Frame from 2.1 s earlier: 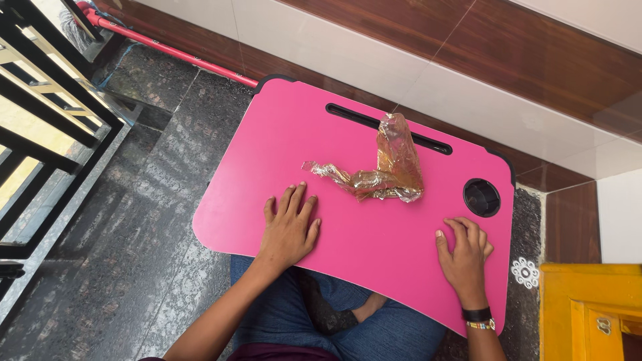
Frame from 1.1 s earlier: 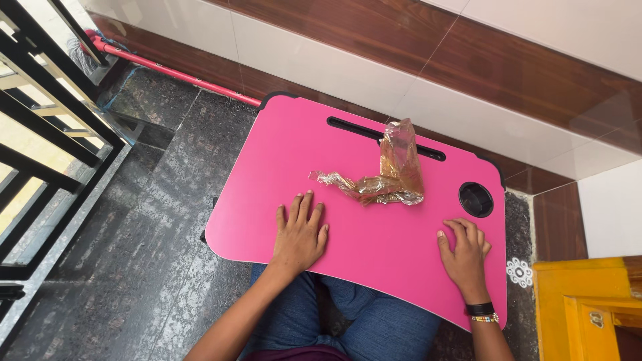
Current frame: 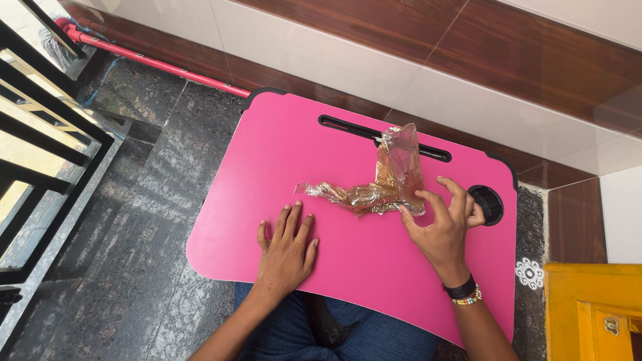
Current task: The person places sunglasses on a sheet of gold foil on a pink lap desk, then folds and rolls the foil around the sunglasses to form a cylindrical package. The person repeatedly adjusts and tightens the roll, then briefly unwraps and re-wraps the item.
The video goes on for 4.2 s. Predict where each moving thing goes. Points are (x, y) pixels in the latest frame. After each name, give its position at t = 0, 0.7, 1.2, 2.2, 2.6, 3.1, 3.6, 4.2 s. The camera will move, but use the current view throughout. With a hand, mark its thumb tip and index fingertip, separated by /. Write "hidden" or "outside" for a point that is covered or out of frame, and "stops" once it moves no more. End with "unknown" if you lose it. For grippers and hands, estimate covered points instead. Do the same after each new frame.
gold and silver foil sheet: (386, 183) (387, 184) (392, 184) (402, 195) (407, 189) (397, 202) (412, 187) (392, 178)
left hand: (314, 242)/(307, 215) (314, 242)/(308, 215) (313, 242)/(308, 215) (312, 247)/(313, 226) (384, 239)/(388, 202) (365, 210)/(360, 200) (349, 179)/(341, 153) (365, 248)/(376, 212)
right hand: (401, 211)/(418, 194) (415, 207)/(421, 202) (428, 206)/(435, 205) (454, 214)/(465, 210) (474, 222)/(501, 226) (422, 223)/(424, 199) (425, 248)/(418, 233) (385, 232)/(391, 201)

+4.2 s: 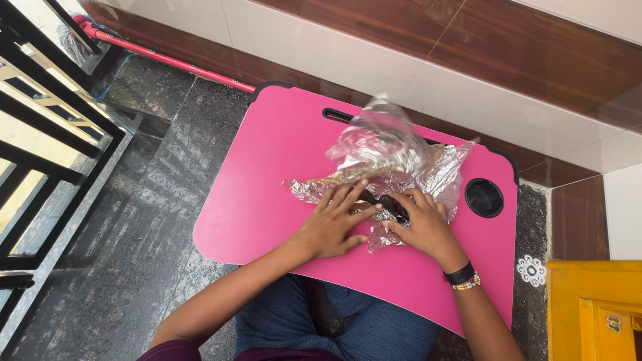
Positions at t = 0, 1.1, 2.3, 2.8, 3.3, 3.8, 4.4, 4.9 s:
gold and silver foil sheet: (393, 172) (399, 192) (403, 192) (396, 188) (396, 187) (389, 184) (392, 194) (398, 203)
dark sunglasses: (383, 203) (380, 206) (385, 207) (379, 207) (375, 201) (373, 205) (389, 214) (405, 208)
left hand: (365, 240)/(376, 205) (357, 229)/(356, 222) (360, 231)/(377, 211) (373, 230)/(373, 213) (372, 229)/(374, 212) (367, 239)/(373, 216) (366, 210)/(369, 204) (376, 204)/(384, 185)
right hand: (385, 226)/(392, 196) (386, 224)/(386, 203) (388, 227)/(396, 206) (390, 229)/(392, 212) (412, 242)/(417, 231) (399, 252)/(406, 237) (425, 260)/(428, 252) (414, 267)/(408, 263)

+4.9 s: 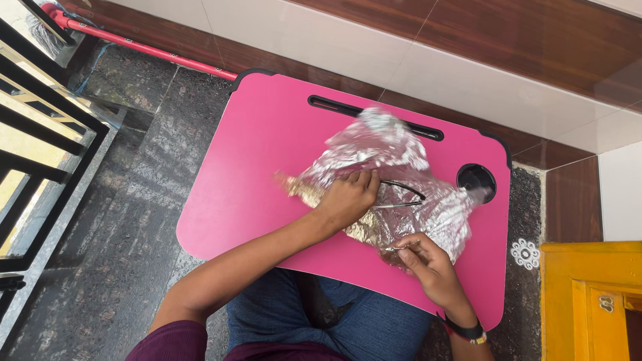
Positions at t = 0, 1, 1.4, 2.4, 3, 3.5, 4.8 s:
gold and silver foil sheet: (386, 189) (414, 211) (416, 213) (414, 188) (401, 180) (389, 174) (396, 174)
dark sunglasses: (393, 193) (401, 223) (392, 225) (384, 217) (384, 217) (384, 217) (387, 204)
left hand: (364, 190)/(371, 170) (382, 221)/(393, 209) (394, 219)/(393, 207) (369, 190)/(373, 176) (330, 261)/(357, 235) (352, 225)/(349, 218) (362, 220)/(369, 204)
right hand: (403, 252)/(397, 248) (404, 266)/(402, 261) (403, 254)/(415, 241) (388, 275)/(390, 254) (384, 287)/(392, 259) (381, 277)/(397, 254) (367, 260)/(388, 228)

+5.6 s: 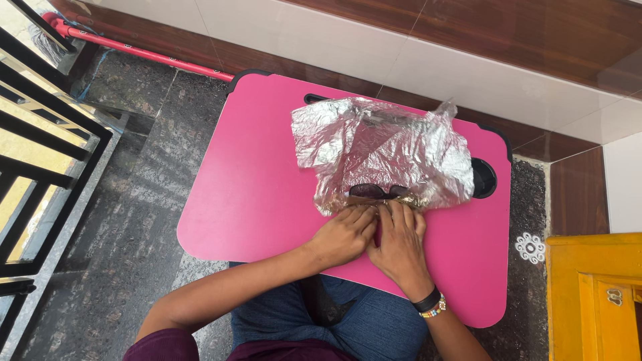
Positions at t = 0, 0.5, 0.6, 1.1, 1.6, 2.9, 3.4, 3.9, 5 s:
gold and silver foil sheet: (383, 157) (391, 157) (393, 158) (389, 156) (387, 156) (382, 161) (372, 184) (374, 190) (359, 199)
dark sunglasses: (379, 193) (376, 190) (376, 191) (371, 191) (362, 194) (362, 194) (362, 194) (362, 194) (371, 176)
left hand: (364, 236)/(372, 217) (359, 224)/(362, 198) (359, 224)/(364, 196) (358, 223)/(362, 195) (349, 229)/(357, 206) (305, 203)/(305, 202) (286, 214)/(291, 212) (280, 197)/(283, 193) (290, 256)/(306, 244)
right hand: (371, 238)/(383, 205) (365, 236)/(379, 204) (363, 235)/(381, 202) (364, 225)/(384, 197) (366, 231)/(378, 203) (430, 220)/(434, 216) (459, 239)/(461, 230) (481, 243)/(476, 243) (389, 191)/(396, 181)

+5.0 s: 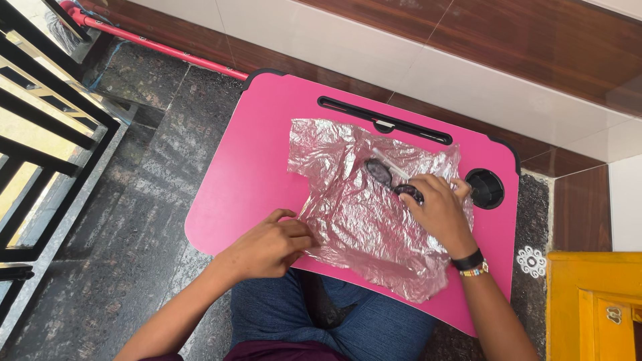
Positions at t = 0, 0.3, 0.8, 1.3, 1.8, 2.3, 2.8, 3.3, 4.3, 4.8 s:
gold and silver foil sheet: (373, 204) (380, 198) (388, 185) (381, 171) (383, 170) (386, 173) (390, 169) (388, 168) (393, 165) (394, 166)
dark sunglasses: (393, 182) (397, 171) (369, 225) (367, 210) (378, 203) stops
left hand: (301, 256)/(317, 245) (306, 251)/(319, 239) (320, 260)/(322, 241) (323, 248)/(330, 231) (317, 240)/(324, 226) (303, 214)/(304, 209) (303, 221)/(309, 214) (308, 190)/(310, 186) (312, 162)/(322, 149) (318, 202)/(326, 189)
right hand: (402, 198)/(409, 188) (405, 191)/(412, 182) (383, 240)/(386, 228) (383, 222)/(386, 210) (401, 275)/(414, 235) (447, 265)/(449, 253) (460, 253)/(464, 239) (468, 224)/(466, 216) (463, 209)/(462, 203) (448, 244)/(479, 225)

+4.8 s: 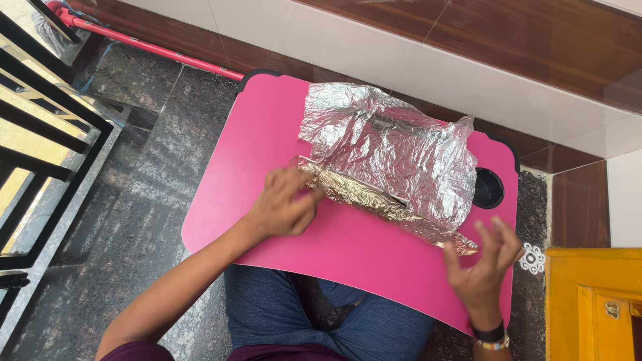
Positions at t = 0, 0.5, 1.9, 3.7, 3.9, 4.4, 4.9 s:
right hand: (446, 244)/(477, 225) (444, 253)/(455, 241) (446, 257)/(472, 243) outside/(340, 348) (310, 339)/(330, 339) (299, 305)/(293, 328) (299, 299)/(298, 316)

